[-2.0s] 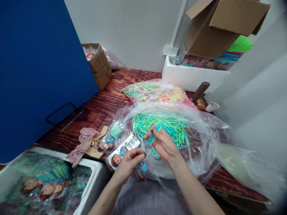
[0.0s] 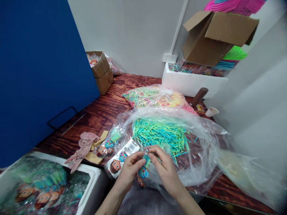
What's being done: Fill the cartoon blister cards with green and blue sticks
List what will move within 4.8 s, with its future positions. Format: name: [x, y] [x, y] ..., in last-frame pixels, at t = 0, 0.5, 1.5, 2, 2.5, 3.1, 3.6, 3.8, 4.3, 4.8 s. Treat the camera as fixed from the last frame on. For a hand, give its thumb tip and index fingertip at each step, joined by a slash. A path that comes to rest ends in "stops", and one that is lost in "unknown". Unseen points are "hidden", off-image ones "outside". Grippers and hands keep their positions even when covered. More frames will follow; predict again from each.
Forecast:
cartoon girl packet: [143, 171] [135, 180] [114, 136] stops
bunch of green and blue sticks: [147, 160] [139, 171] [115, 135] stops
bunch of green and blue sticks: hidden hidden hidden hidden hidden hidden hidden hidden [168, 129] [157, 146]
left hand: [146, 159]/[147, 155] [142, 169]/[143, 165] [113, 137]/[111, 130] [113, 147]/[114, 142] [115, 150]/[116, 146] [117, 151]/[119, 147] [114, 153]/[117, 149] [114, 153]/[116, 149] [124, 153]/[125, 150] [136, 147]/[136, 140]
right hand: [150, 153]/[146, 154] [145, 166]/[140, 165] [164, 134]/[160, 134] [160, 129]/[158, 129] [159, 129]/[158, 130] [162, 130]/[160, 131] [161, 130]/[160, 131] [164, 130]/[164, 131] [168, 131]/[167, 131] [156, 149]/[160, 152]

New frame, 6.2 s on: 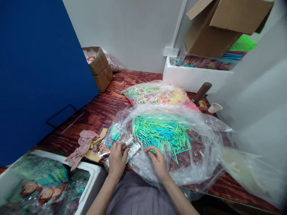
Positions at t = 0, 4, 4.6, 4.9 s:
cartoon girl packet: [127, 150] [110, 139] stops
bunch of green and blue sticks: hidden hidden [145, 119] [149, 141]
left hand: [128, 147]/[126, 145] [81, 148]/[82, 145] [82, 151]/[84, 147] [90, 150]/[92, 146]
right hand: [149, 151]/[146, 151] [139, 128]/[137, 130] [144, 121]/[143, 123] [145, 136]/[146, 137]

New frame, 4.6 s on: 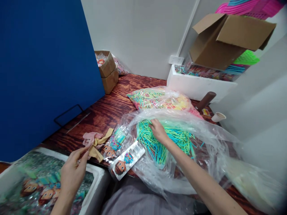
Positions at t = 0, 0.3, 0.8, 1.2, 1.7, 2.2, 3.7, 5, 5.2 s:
cartoon girl packet: [128, 159] [128, 159] [128, 159] [128, 159] [137, 156] [137, 157] [142, 165] [152, 154] [153, 146]
bunch of green and blue sticks: [151, 124] [155, 146] [155, 151] [156, 155] [156, 155] [157, 155] [161, 159] [165, 152] [165, 148]
left hand: [89, 152]/[90, 148] [97, 152]/[99, 148] [159, 166]/[160, 149] [134, 152]/[135, 147] [133, 147]/[133, 150] [128, 145]/[131, 141] [141, 155]/[144, 154] [146, 150]/[148, 149] [147, 144]/[149, 144]
right hand: [149, 126]/[149, 128] [152, 142]/[152, 142] [152, 155]/[149, 153] [152, 155]/[150, 157] [152, 156]/[150, 157] [153, 156]/[150, 157] [157, 159]/[152, 158] [160, 151]/[156, 150] [161, 147]/[157, 147]

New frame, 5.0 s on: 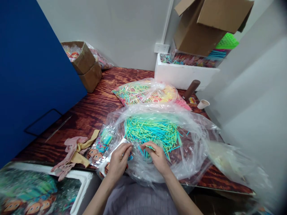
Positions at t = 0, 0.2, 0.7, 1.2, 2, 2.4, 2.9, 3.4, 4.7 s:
cartoon girl packet: [129, 156] [129, 150] [130, 149] [125, 153] [132, 157] [132, 155] [126, 157] [118, 161] [100, 139]
bunch of green and blue sticks: [149, 148] [149, 144] [149, 143] [147, 143] [147, 131] [139, 137] [131, 148] [123, 155] [106, 138]
left hand: [131, 148]/[134, 147] [131, 143]/[134, 142] [132, 144]/[134, 143] [127, 146]/[130, 145] [136, 146]/[139, 147] [135, 147]/[138, 146] [130, 148]/[133, 145] [124, 145]/[127, 144] [102, 135]/[104, 131]
right hand: [145, 148]/[141, 147] [145, 143]/[141, 144] [145, 142]/[140, 141] [143, 143]/[139, 142] [147, 128]/[143, 130] [140, 137]/[140, 129] [133, 145]/[130, 142] [127, 147]/[123, 146] [133, 130]/[132, 129]

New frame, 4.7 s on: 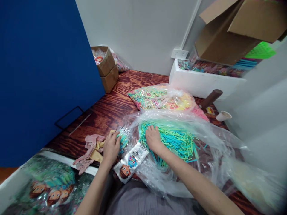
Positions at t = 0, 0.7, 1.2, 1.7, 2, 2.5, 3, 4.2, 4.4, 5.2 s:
cartoon girl packet: [131, 163] [131, 163] [131, 163] [131, 163] [138, 158] [139, 156] [140, 156] [150, 164] [151, 162] [146, 160]
bunch of green and blue sticks: hidden [158, 124] [167, 128] [157, 150] [156, 156] [158, 158] [159, 158] [162, 147] [157, 149] [149, 154]
left hand: [120, 136]/[121, 133] [119, 140]/[120, 138] [126, 144]/[127, 141] [132, 147]/[133, 143] [134, 152]/[136, 149] [138, 152]/[136, 146] [134, 149]/[136, 146] [152, 154]/[155, 154] [151, 152]/[154, 149] [145, 153]/[146, 149]
right hand: [148, 134]/[147, 133] [157, 125]/[156, 127] [166, 130]/[168, 132] [156, 149]/[153, 151] [154, 156]/[151, 157] [155, 157]/[150, 157] [156, 157]/[151, 157] [161, 145]/[157, 145] [162, 142]/[158, 134] [160, 157]/[156, 157]

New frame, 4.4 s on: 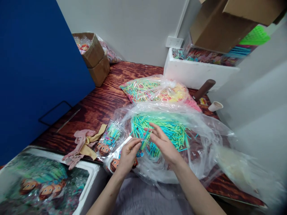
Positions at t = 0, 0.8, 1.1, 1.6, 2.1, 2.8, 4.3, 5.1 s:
cartoon girl packet: [139, 154] [135, 152] [137, 153] [140, 157] [129, 158] [112, 135] [109, 137] [109, 137]
bunch of green and blue sticks: [145, 141] [138, 146] [140, 148] [144, 150] [133, 152] [115, 135] [112, 134] [112, 134]
left hand: [141, 144]/[144, 141] [134, 145]/[136, 141] [138, 146]/[140, 143] [143, 148]/[145, 145] [134, 146]/[134, 145] [112, 129]/[112, 129] [108, 137]/[110, 135] [143, 139]/[145, 130]
right hand: [150, 133]/[147, 126] [152, 149]/[148, 148] [163, 133]/[162, 123] [149, 140]/[147, 140] [137, 150]/[132, 145] [153, 121]/[151, 120] [154, 118]/[152, 119] [144, 143]/[146, 147]

